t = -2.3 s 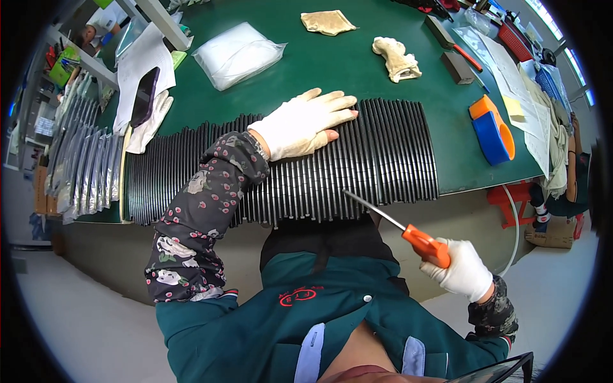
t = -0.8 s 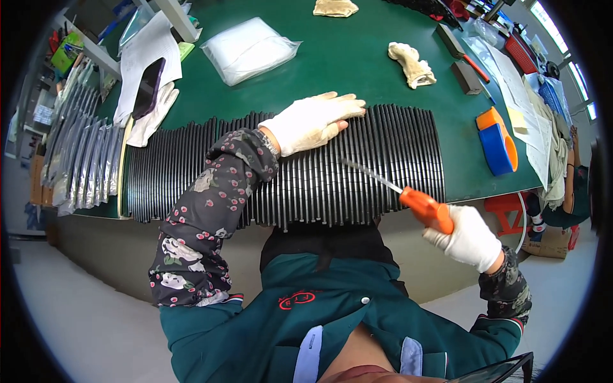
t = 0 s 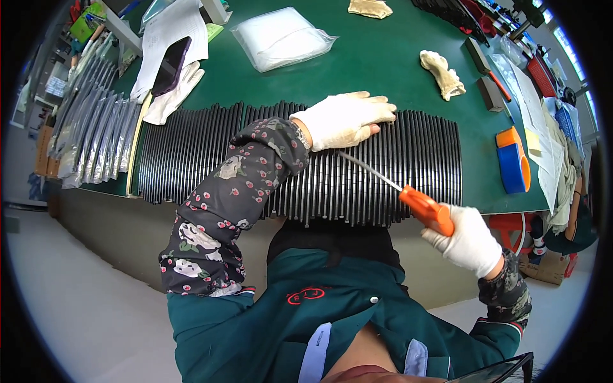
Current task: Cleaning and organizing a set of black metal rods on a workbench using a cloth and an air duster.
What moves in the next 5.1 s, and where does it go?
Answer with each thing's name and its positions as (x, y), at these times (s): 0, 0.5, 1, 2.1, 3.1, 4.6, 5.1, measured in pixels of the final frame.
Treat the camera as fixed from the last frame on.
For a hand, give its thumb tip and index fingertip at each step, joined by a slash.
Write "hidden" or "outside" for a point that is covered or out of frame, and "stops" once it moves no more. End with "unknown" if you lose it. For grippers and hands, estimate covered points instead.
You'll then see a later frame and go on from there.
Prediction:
orange air blow gun: (424, 209) (410, 224) (394, 185) (359, 171) (446, 217) (415, 176) (407, 212)
row of black metal rods: (306, 170) (296, 166) (282, 167) (274, 165) (309, 166) (298, 166) (292, 164)
left hand: (373, 129)/(390, 118) (298, 118)/(315, 99) (289, 114)/(303, 96) (284, 99)/(304, 99) (344, 175)/(362, 125) (322, 158)/(324, 92) (279, 123)/(298, 82)
right hand: (421, 235)/(430, 224) (413, 245)/(422, 231) (394, 216)/(401, 198) (362, 205)/(375, 190) (435, 245)/(439, 239) (414, 207)/(424, 201) (408, 244)/(416, 229)

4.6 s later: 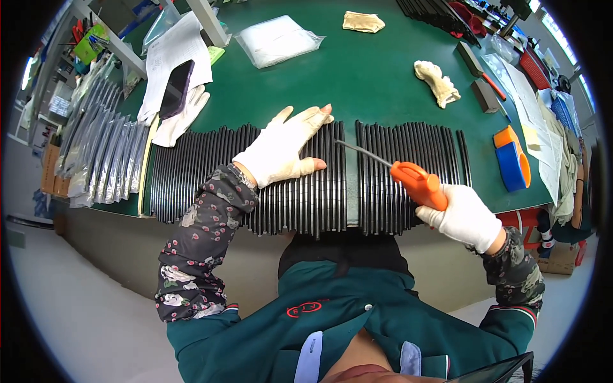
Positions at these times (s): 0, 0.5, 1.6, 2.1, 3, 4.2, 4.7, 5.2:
orange air blow gun: (418, 184) (412, 219) (456, 209) (444, 226) (474, 229) (465, 236) (477, 231) (472, 236)
row of black metal rods: (306, 182) (300, 180) (316, 172) (314, 173) (331, 173) (340, 177) (343, 173) (351, 178)
left hand: (329, 173)/(327, 110) (286, 142)/(301, 102) (343, 248)/(362, 185) (342, 256)/(369, 213) (368, 260)/(403, 226) (388, 141)/(411, 127) (386, 141)/(410, 126) (413, 144)/(434, 113)
right hand: (418, 213)/(428, 207) (414, 249)/(421, 234) (446, 237)/(449, 234) (440, 252)/(444, 240) (463, 256)/(464, 251) (460, 257)/(468, 249) stops

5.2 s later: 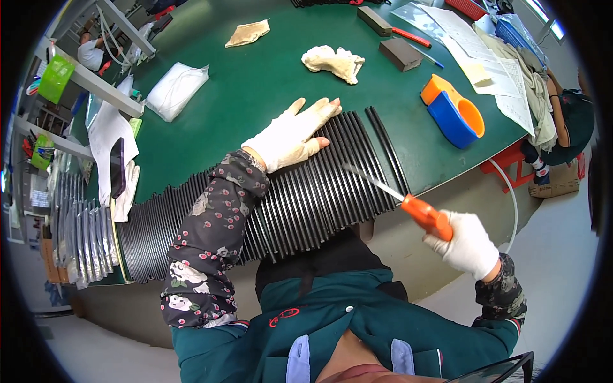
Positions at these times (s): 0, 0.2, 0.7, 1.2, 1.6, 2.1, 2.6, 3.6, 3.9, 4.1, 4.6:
orange air blow gun: (426, 215) (426, 203) (413, 180) (416, 178) (461, 186) (467, 208) (459, 232) (500, 190) (510, 107) (491, 89) (465, 82)
row of black metal rods: (270, 201) (270, 201) (271, 200) (272, 199) (280, 204) (282, 206) (281, 205) (273, 202) (269, 203) (267, 204) (250, 209)
left hand: (325, 143)/(336, 101) (327, 145)/(337, 107) (326, 146)/(337, 109) (329, 147)/(338, 110) (369, 158)/(384, 129) (374, 151)/(379, 132) (368, 147)/(380, 125) (364, 147)/(380, 122) (346, 188)/(356, 148) (314, 242)/(332, 194) (305, 273)/(300, 225)
right hand: (423, 243)/(432, 229) (424, 228)/(430, 213) (411, 208)/(418, 199) (415, 205)/(422, 198) (448, 215)/(451, 213) (454, 236)/(457, 230) (446, 259)/(452, 250) (486, 214)/(477, 215) (500, 109)/(499, 119) (485, 101)/(485, 101) (487, 100)/(491, 87)

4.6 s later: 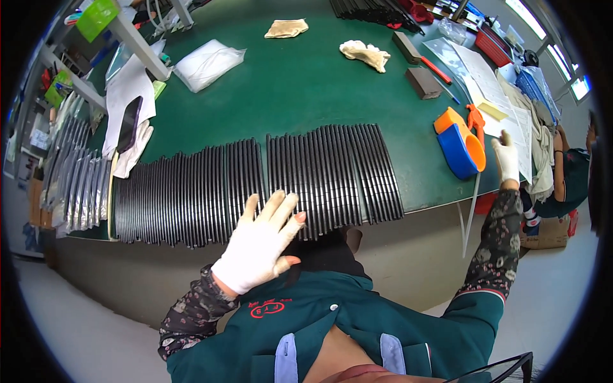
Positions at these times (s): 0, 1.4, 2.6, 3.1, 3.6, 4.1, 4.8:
row of black metal rods: (254, 191) (256, 191) (232, 193) (237, 194) (251, 195) (258, 193) (263, 193)
left hand: (293, 263)/(298, 216) (329, 267)/(326, 263) (224, 243)/(222, 223) (275, 262)/(271, 223) (285, 263)/(291, 216) (304, 271)/(323, 224) (325, 264)/(347, 218)
right hand: (491, 140)/(497, 129) (352, 175)/(346, 132) (288, 191)/(261, 154) (350, 240)/(356, 171) (356, 248)/(366, 178) (354, 252)/(352, 194) unknown

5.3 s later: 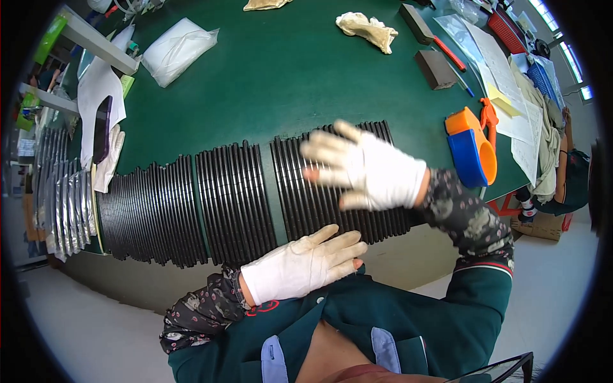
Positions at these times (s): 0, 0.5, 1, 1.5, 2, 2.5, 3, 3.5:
row of black metal rods: (249, 199) (248, 200) (238, 202) stops
left hand: (327, 272)/(359, 257) (329, 272)/(361, 257) (330, 268)/(362, 255) (340, 273)/(359, 258) (308, 275)/(324, 233) (299, 266)/(317, 235) stops
right hand: (337, 213)/(308, 168) (312, 195)/(279, 145) (297, 213)/(264, 155) (337, 166)/(333, 110) (325, 248)/(299, 188) (292, 182)/(265, 136) (309, 138)/(300, 131) (299, 186)/(274, 142)

